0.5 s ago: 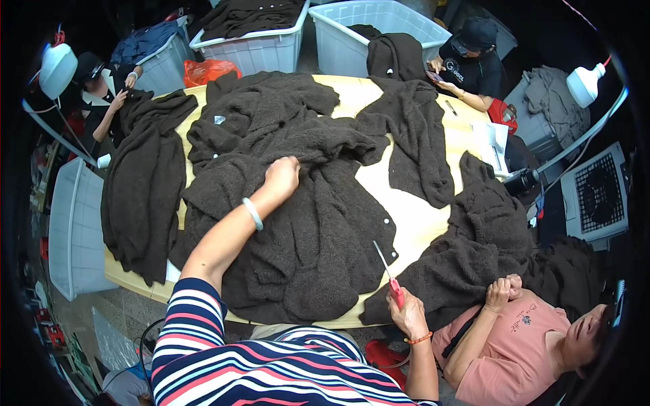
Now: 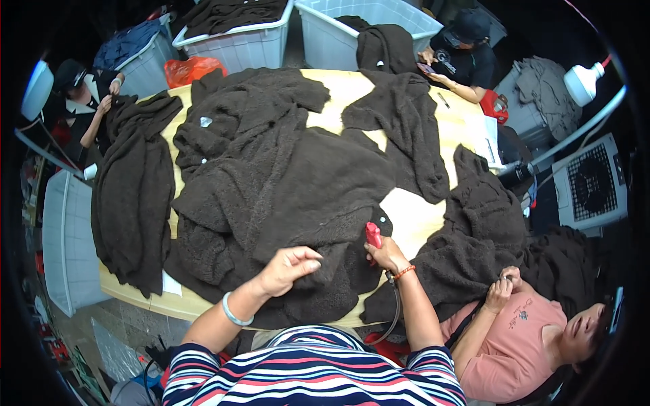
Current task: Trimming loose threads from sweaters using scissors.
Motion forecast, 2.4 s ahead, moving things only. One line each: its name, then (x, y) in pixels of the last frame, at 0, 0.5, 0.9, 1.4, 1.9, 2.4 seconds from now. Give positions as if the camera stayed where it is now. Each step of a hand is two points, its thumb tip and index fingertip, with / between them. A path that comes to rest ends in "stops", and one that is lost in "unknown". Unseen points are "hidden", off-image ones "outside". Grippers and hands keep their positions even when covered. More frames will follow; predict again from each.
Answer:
red-handled thread trimmer: (373, 233) (318, 161) (358, 204) (334, 291) (329, 286) (345, 253)
dark brown knit sweater: (310, 198) (281, 177) (258, 180) (266, 184) (261, 186) (267, 184)
left hand: (315, 263)/(322, 259) (280, 247)/(283, 241) (298, 253)/(289, 239) (289, 238)/(294, 236) (278, 239)/(284, 237) (251, 245)/(244, 229)
right hand: (367, 244)/(371, 248) (340, 165)/(343, 162) (363, 221)/(369, 217) (348, 300)/(353, 292) (343, 297)/(349, 289) (352, 270)/(357, 265)

